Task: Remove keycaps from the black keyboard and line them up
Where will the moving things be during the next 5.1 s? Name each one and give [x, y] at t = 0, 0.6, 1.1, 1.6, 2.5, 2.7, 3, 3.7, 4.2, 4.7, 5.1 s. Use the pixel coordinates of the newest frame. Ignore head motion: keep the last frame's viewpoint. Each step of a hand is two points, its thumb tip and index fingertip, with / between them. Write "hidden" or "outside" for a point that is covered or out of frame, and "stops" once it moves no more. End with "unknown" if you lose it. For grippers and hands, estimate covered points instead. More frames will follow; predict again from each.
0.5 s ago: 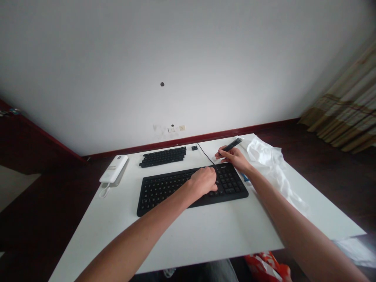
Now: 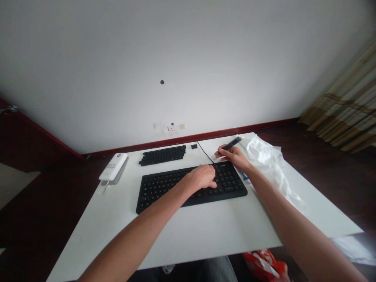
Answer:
black keycap: hidden hidden hidden hidden [193, 166] [196, 162] [197, 157] [197, 157] stops
left hand: [215, 186]/[211, 181] [212, 184]/[211, 175] [213, 175]/[211, 175] [213, 173]/[212, 173] [192, 162]/[192, 162] [193, 158]/[194, 158] [195, 158]/[196, 156] [195, 160]/[196, 159] [197, 161]/[197, 153] [198, 161]/[197, 159] [195, 159]/[196, 158]

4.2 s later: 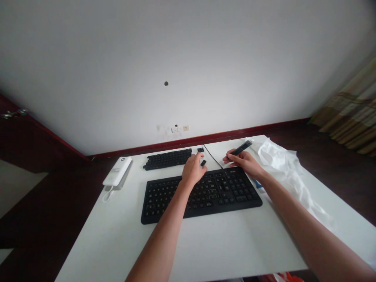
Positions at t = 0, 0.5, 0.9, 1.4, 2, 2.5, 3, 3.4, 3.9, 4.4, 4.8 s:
black pen-shaped brush tool: [241, 149] [241, 149] [240, 149] [240, 149] [240, 149] [240, 149] [240, 149] [241, 148] [241, 148] [242, 148] [247, 165]
black keycap: [203, 163] [202, 163] [201, 161] [200, 161] [200, 157] stops
left hand: [204, 166]/[204, 158] [205, 166]/[204, 163] [202, 164]/[203, 163] [200, 164]/[202, 161] [200, 159]/[202, 157] [201, 158]/[201, 153] [202, 157]/[201, 150] [206, 156]/[206, 153] [209, 156]/[209, 153] [239, 200]/[226, 182] [245, 204]/[227, 183]
right hand: [227, 154]/[227, 155] [227, 154]/[226, 156] [227, 154]/[227, 155] [227, 154]/[227, 155] [227, 154]/[226, 155] [227, 154]/[226, 155] [227, 154]/[226, 155] [227, 154]/[226, 155] [227, 154]/[226, 155] [228, 153]/[229, 154] [231, 170]/[232, 172]

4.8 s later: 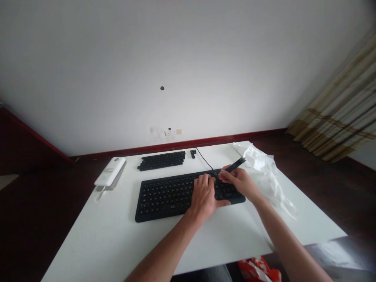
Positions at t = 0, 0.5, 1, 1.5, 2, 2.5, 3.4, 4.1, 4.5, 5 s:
black pen-shaped brush tool: [234, 166] [227, 164] [228, 165] [220, 167] [223, 170] [232, 168] [241, 153] stops
black keycap: hidden hidden hidden hidden hidden hidden [212, 183] [214, 180] [198, 165] [199, 162]
left hand: [231, 200]/[217, 182] [229, 198]/[216, 184] [228, 196]/[215, 183] [225, 204]/[215, 184] [225, 205]/[216, 183] [226, 205]/[218, 182] [213, 184]/[215, 180] [217, 185]/[217, 182] [200, 167]/[199, 165] [200, 165]/[199, 161]
right hand: [221, 170]/[221, 172] [215, 171]/[216, 174] [216, 172]/[217, 174] [213, 177]/[213, 178] [214, 180]/[214, 180] [223, 179]/[221, 178] [229, 153]/[229, 154] stops

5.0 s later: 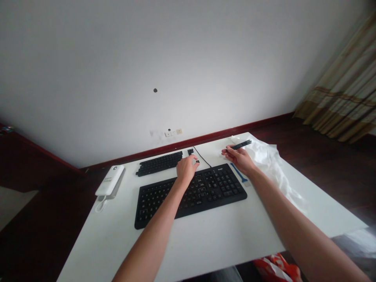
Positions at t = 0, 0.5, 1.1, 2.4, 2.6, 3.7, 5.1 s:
black pen-shaped brush tool: [240, 146] [239, 146] [240, 145] [239, 145] [239, 145] [238, 145] [237, 166]
black keycap: [197, 161] hidden hidden [189, 152] stops
left hand: [198, 164]/[197, 160] [195, 156]/[195, 158] [193, 155]/[193, 154] [187, 145]/[186, 137] [184, 138]/[187, 140] unknown
right hand: [227, 147]/[228, 148] [227, 147]/[227, 148] [226, 147]/[227, 148] [226, 147]/[227, 148] [226, 147]/[227, 148] [226, 147]/[226, 148] [222, 168]/[223, 168]

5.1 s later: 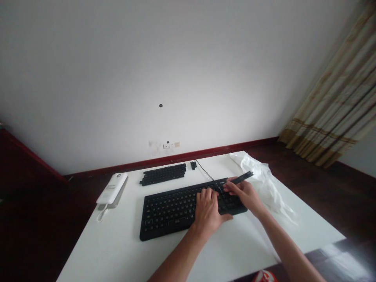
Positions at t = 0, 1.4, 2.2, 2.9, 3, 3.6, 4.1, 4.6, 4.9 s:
black pen-shaped brush tool: [240, 179] [229, 183] [242, 163] stops
black keycap: hidden hidden [217, 198] [200, 173] [200, 173] [199, 172] [197, 169] stops
left hand: [234, 217]/[219, 197] [228, 219]/[221, 199] [218, 202]/[219, 193] [201, 175]/[202, 173] [200, 174]/[201, 173] [199, 173]/[200, 173] [196, 169]/[197, 169] [197, 169]/[195, 163] [197, 170]/[193, 161]
right hand: [226, 180]/[226, 181] [222, 194]/[220, 194] [230, 163]/[230, 163] stops

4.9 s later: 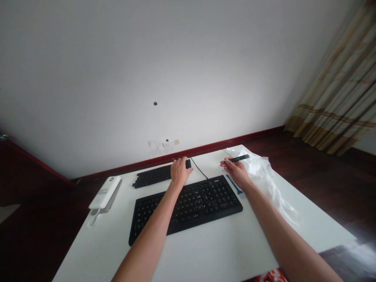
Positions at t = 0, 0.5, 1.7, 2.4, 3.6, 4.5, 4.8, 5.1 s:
black pen-shaped brush tool: [238, 159] [238, 158] [238, 159] [227, 187] [215, 193] [237, 160] stops
black keycap: hidden hidden hidden hidden hidden [207, 207] [208, 203] [196, 188]
left hand: [191, 168]/[187, 159] [190, 169]/[186, 157] [211, 203]/[207, 188] [217, 218]/[210, 205] [210, 225]/[212, 205] [208, 209]/[211, 203] [211, 207]/[211, 202] [198, 189]/[199, 187]
right hand: [225, 159]/[225, 160] [225, 159]/[225, 160] [224, 159]/[224, 160] [212, 194]/[215, 192] [207, 207]/[208, 205] [224, 161]/[225, 161] stops

